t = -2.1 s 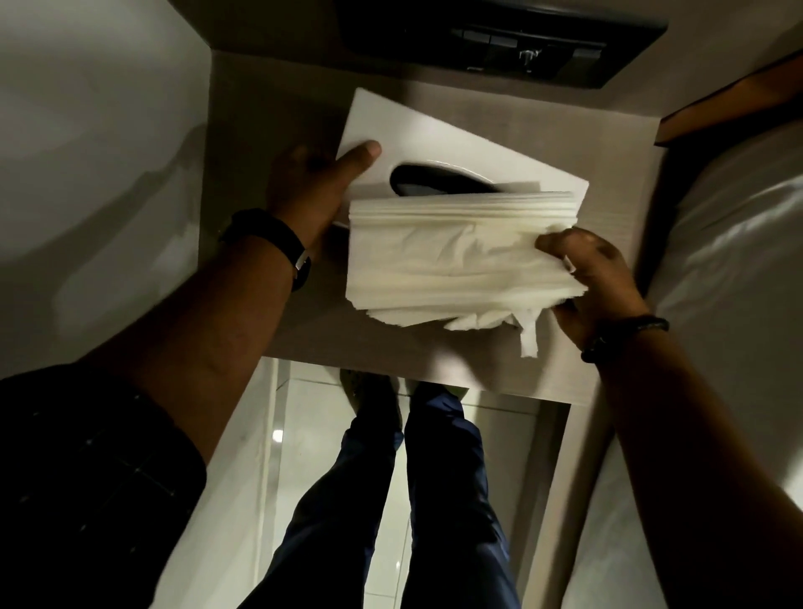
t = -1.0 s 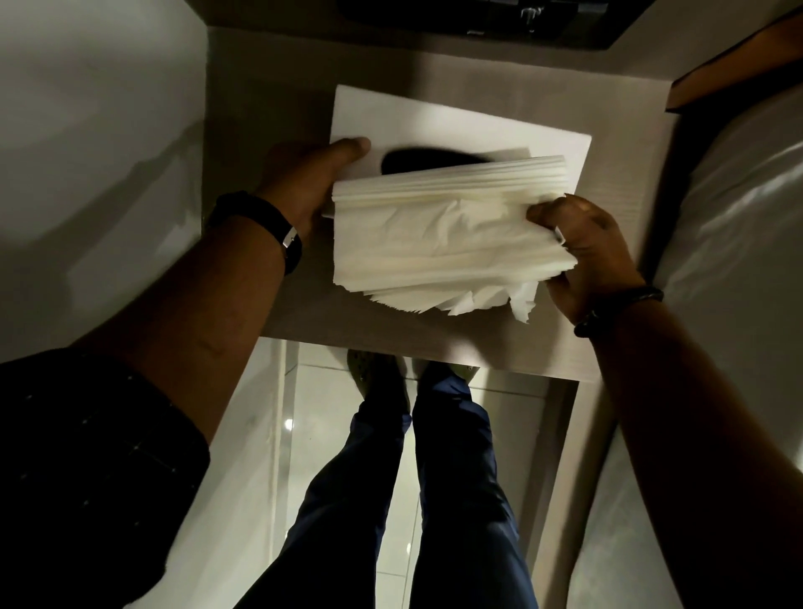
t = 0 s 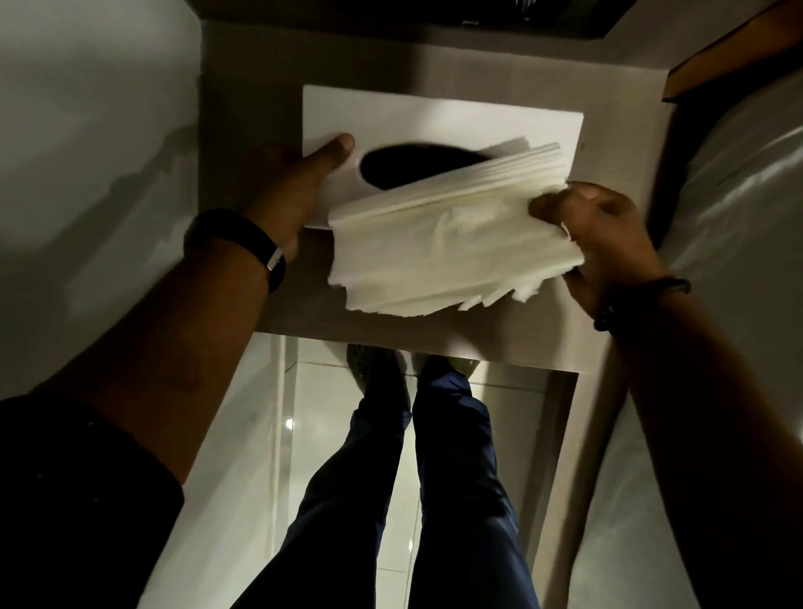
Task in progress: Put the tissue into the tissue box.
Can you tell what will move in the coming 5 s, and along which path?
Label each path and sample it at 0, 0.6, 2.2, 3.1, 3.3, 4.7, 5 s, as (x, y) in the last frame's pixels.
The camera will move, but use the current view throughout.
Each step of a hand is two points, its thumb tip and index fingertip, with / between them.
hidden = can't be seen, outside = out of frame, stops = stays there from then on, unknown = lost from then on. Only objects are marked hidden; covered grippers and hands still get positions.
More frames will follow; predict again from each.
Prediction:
stack of white tissues: (452, 234) (418, 416) (463, 245) (446, 160) (441, 161) (429, 176) (428, 175)
white tissue box cover with oval slot: (437, 163) (418, 309) (425, 309) stops
left hand: (349, 143)/(340, 142) (329, 290)/(326, 287) (253, 117)/(391, 136) (379, 118)/(386, 126) (375, 119)/(380, 127) (443, 229)/(407, 114) (409, 217)/(364, 94)
right hand: (531, 206)/(526, 220) (507, 383)/(499, 353) (566, 223)/(553, 202) (517, 165)/(539, 159) (508, 165)/(524, 164) (437, 218)/(458, 133) (478, 205)/(525, 129)

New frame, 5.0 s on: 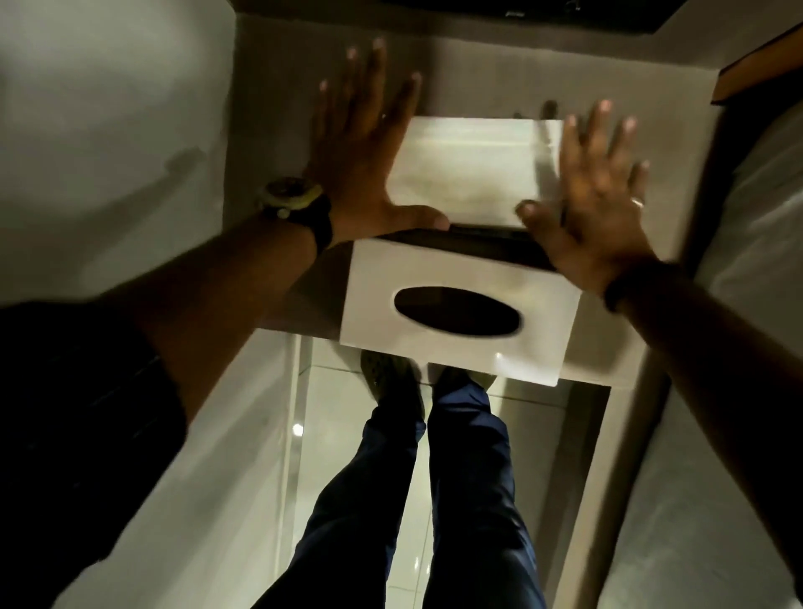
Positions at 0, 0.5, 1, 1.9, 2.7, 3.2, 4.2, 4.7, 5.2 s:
white tissue box cover with oval slot: (458, 311) (464, 312) (499, 125) (476, 173) (474, 168) (470, 173) (470, 174) (471, 183) (479, 180)
left hand: (446, 213)/(404, 84) (383, 289)/(380, 281) (383, 96)/(383, 86) (378, 160)/(375, 157) (368, 155)/(361, 160) (370, 159)/(360, 166) (366, 164)/(358, 189) (369, 175)/(354, 214) (453, 216)/(395, 112)
right hand: (521, 201)/(573, 122) (550, 315)/(553, 297) (618, 135)/(623, 110) (568, 184)/(577, 172) (569, 181)/(577, 166) (560, 182)/(582, 170) (565, 188)/(575, 188) (558, 195)/(576, 195) (522, 180)/(594, 136)

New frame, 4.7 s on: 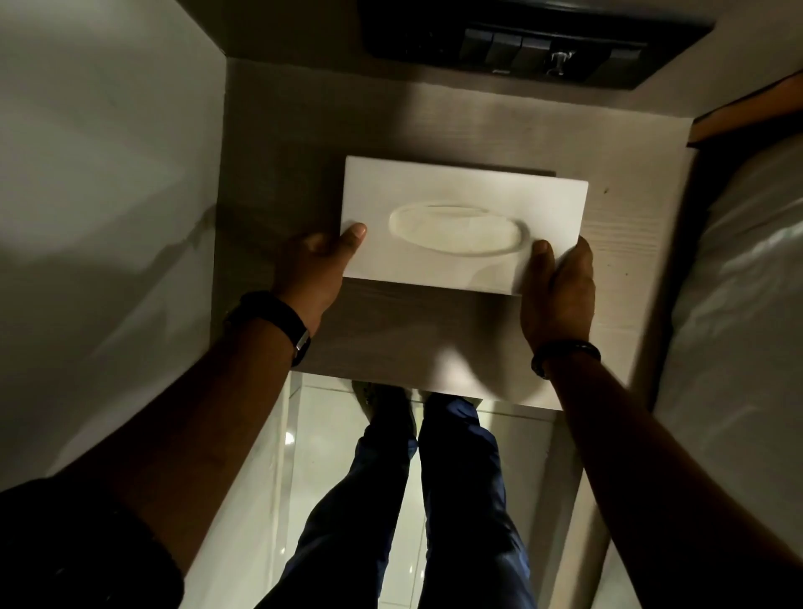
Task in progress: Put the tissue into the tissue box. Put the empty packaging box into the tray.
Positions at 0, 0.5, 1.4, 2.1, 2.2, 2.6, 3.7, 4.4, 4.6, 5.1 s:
left hand: (362, 222)/(347, 260) (444, 265)/(386, 165) (477, 393)/(443, 291) outside outside outside outside outside outside outside
right hand: (543, 242)/(560, 238) (509, 231)/(576, 188) (661, 486)/(732, 448) outside outside outside unknown

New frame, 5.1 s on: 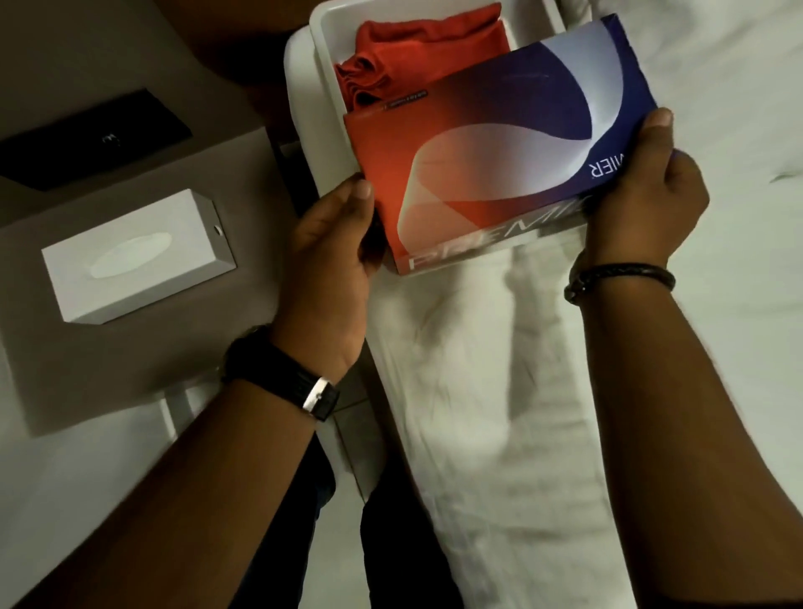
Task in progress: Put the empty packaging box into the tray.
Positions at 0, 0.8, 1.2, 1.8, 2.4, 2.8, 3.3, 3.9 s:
red and blue Premier packaging box: (502, 148) (488, 157) (481, 158) (402, 142) hidden hidden hidden hidden
left hand: (368, 194)/(389, 176) (386, 202)/(367, 188) (422, 209)/(375, 148) (208, 259)/(209, 263) (55, 297)/outside (120, 291)/(71, 245) stops
right hand: (659, 117)/(626, 168) (616, 144)/(604, 170) (590, 157)/(611, 164) (321, 152)/(340, 148) (119, 256)/(141, 223) (149, 261)/(154, 219) (132, 247)/(146, 242) (127, 236)/(142, 228)

